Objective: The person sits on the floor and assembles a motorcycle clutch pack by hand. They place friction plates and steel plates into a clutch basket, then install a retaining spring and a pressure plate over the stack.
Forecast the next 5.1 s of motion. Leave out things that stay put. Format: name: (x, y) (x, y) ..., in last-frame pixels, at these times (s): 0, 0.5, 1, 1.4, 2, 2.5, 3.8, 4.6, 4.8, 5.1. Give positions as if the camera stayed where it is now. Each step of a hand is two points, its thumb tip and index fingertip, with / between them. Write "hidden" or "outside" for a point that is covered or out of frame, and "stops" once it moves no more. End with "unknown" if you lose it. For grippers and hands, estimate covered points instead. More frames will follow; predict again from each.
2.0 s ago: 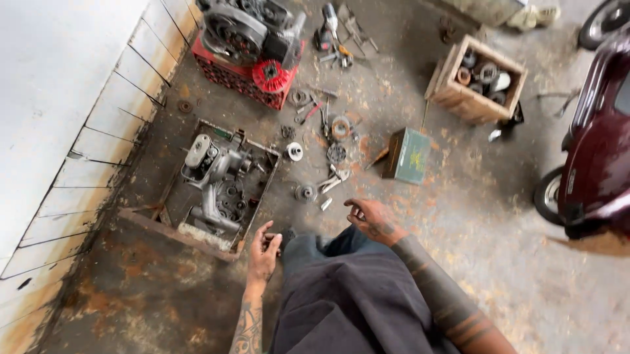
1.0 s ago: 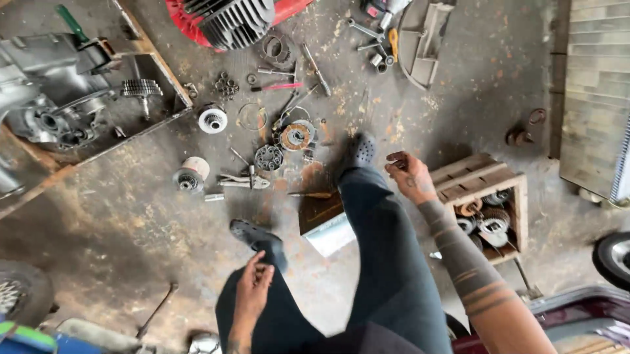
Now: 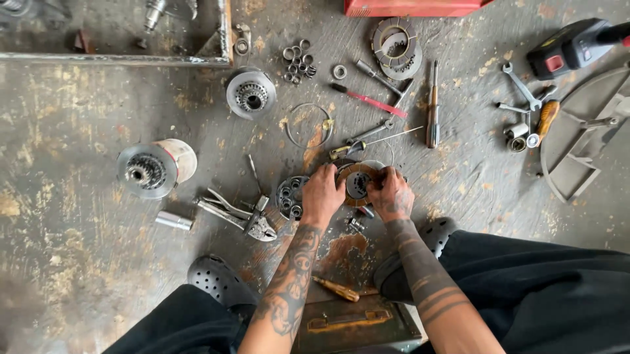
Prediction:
orange-brown cork friction plate: (358, 184) (383, 223) (413, 310) outside hidden hidden hidden hidden hidden hidden
left hand: (342, 181)/(335, 174) (328, 168)/(324, 160) (278, 293)/(281, 226) outside outside outside outside outside outside outside/(228, 328)
right hand: (371, 185)/(383, 175) (368, 173)/(369, 165) (487, 244)/(482, 196) (536, 350)/(536, 330) outside (468, 336)/outside (544, 314)/(603, 259) (495, 303)/(559, 270) (485, 299)/(555, 269) (473, 284)/(536, 259)

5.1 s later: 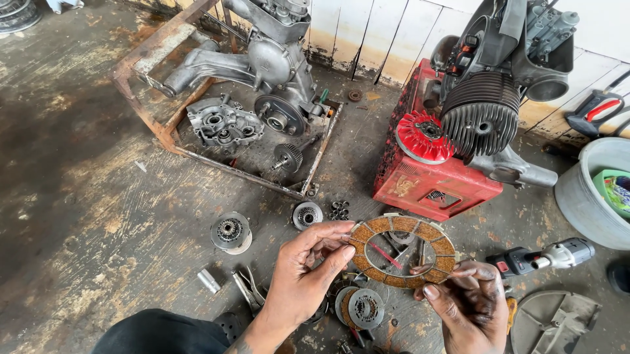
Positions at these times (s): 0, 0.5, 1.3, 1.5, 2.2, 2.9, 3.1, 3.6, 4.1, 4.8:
orange-brown cork friction plate: (402, 252) (396, 252) (388, 255) (387, 256) (383, 256) (388, 264) (390, 267) (393, 273) (394, 271) (404, 248)
left hand: (350, 257)/(354, 229) (351, 255)/(347, 229) (348, 252)/(343, 233) (348, 251)/(341, 232) (355, 257)/(346, 234) (369, 272)/(360, 250) (372, 278)/(368, 257) (379, 288)/(375, 264) (376, 283)/(373, 263) (357, 261)/(358, 242)
right hand: (433, 294)/(457, 276) (426, 297)/(451, 281) (417, 302)/(442, 285) (416, 301)/(442, 286) (413, 307)/(436, 286) (411, 309)/(429, 285) (408, 309)/(426, 285) (408, 310)/(430, 278) (411, 308)/(431, 280) (452, 269)/(457, 250)

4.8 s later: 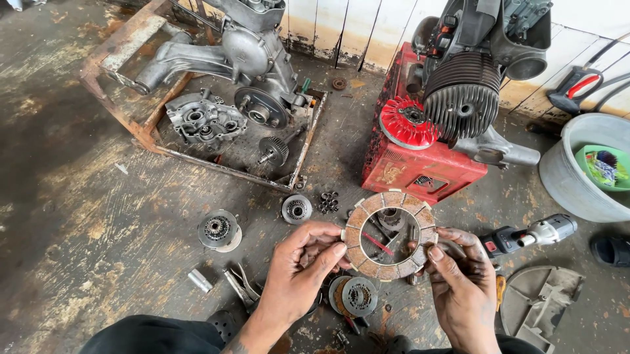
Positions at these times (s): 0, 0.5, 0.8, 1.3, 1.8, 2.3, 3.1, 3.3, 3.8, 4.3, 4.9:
left hand: (343, 253)/(343, 234) (348, 259)/(351, 245) (350, 262)/(352, 246) (349, 258)/(351, 243) (342, 250)/(345, 236) (344, 250)/(345, 237) (343, 251)/(343, 241) (343, 251)/(342, 242) (344, 251)/(343, 243) (343, 249)/(343, 242) (341, 251)/(343, 233)
right hand: (439, 254)/(443, 235) (438, 248)/(438, 229) (442, 247)/(441, 228) (444, 252)/(451, 232) (443, 257)/(449, 239) (440, 254)/(447, 236) (435, 253)/(444, 241) (435, 253)/(443, 242) (434, 252)/(443, 244) (436, 256)/(444, 247) (437, 258)/(439, 250)

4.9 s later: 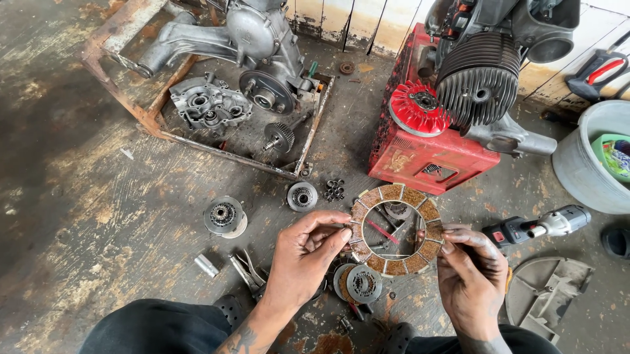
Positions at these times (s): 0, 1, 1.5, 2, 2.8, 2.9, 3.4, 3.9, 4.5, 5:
orange-brown cork friction plate: (396, 229) (379, 244) (368, 249) (394, 221) (424, 215) (417, 220) (364, 286) (365, 284) (359, 288) (359, 288)
dark friction plate with outer tabs: hidden hidden hidden hidden (342, 270) (342, 270) (341, 269) (339, 232) (376, 204) (395, 224)
left hand: (347, 240)/(350, 222) (357, 248)/(350, 220) (354, 243)/(349, 220) (350, 227)/(348, 222) (336, 263)/(332, 251) (335, 264)/(332, 255) (334, 263)/(334, 256) (332, 227)/(333, 220) (347, 198)/(344, 181) (353, 226)/(348, 211)
right hand: (448, 249)/(450, 241) (413, 277)/(428, 260) (391, 290)/(399, 271) (427, 221)/(431, 208) (453, 220)/(458, 211) (444, 225)/(449, 217) (377, 278)/(375, 269) (379, 283)/(380, 268) (428, 216)/(400, 203) (430, 249)/(432, 233)

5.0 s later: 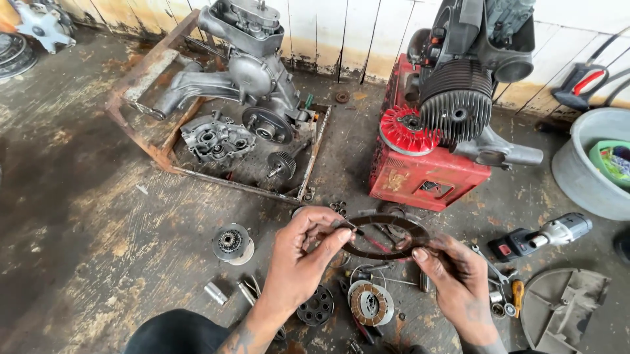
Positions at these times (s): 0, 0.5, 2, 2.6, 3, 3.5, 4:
dark friction plate with outer tabs: (384, 236) (379, 246) (397, 249) (388, 248) stops
left hand: (346, 239)/(341, 225) (346, 252)/(336, 240) (358, 271)/(351, 266) (347, 252)/(339, 225) (340, 240)/(343, 223) (337, 242)/(342, 216) (343, 248)/(346, 223)
right hand: (421, 259)/(421, 245) (411, 262)/(412, 244) (428, 247)/(434, 229) (438, 259)/(443, 242) (445, 256)/(442, 239) (443, 246)/(426, 229) (422, 239)/(408, 230)

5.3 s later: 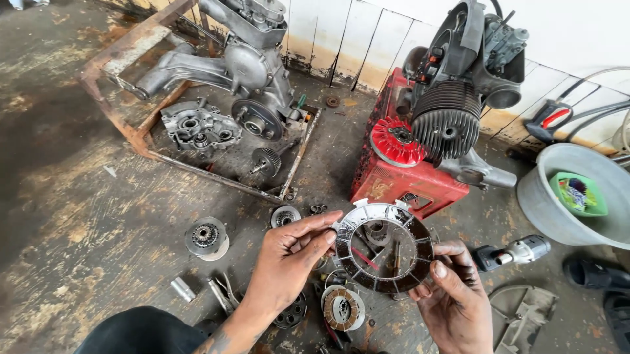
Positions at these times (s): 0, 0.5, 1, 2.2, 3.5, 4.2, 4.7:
orange-brown cork friction plate: (341, 309) (341, 309) (341, 309) (341, 309) (346, 312) (346, 311) (355, 268)
dark friction plate with outer tabs: (384, 247) (382, 246) (382, 245) (376, 238) (298, 216) (298, 216) (302, 211)
left hand: (333, 241)/(338, 215) (330, 239)/(338, 218) (333, 242)/(340, 221) (333, 239)/(338, 220) (303, 218)/(295, 201) (293, 213)/(288, 198) (289, 206)/(288, 195)
right hand: (440, 269)/(439, 251) (439, 268)/(441, 255) (439, 263)/(441, 250) (425, 249)/(425, 238) (359, 308)/(363, 301) (352, 307)/(360, 302) (369, 263)/(367, 261)

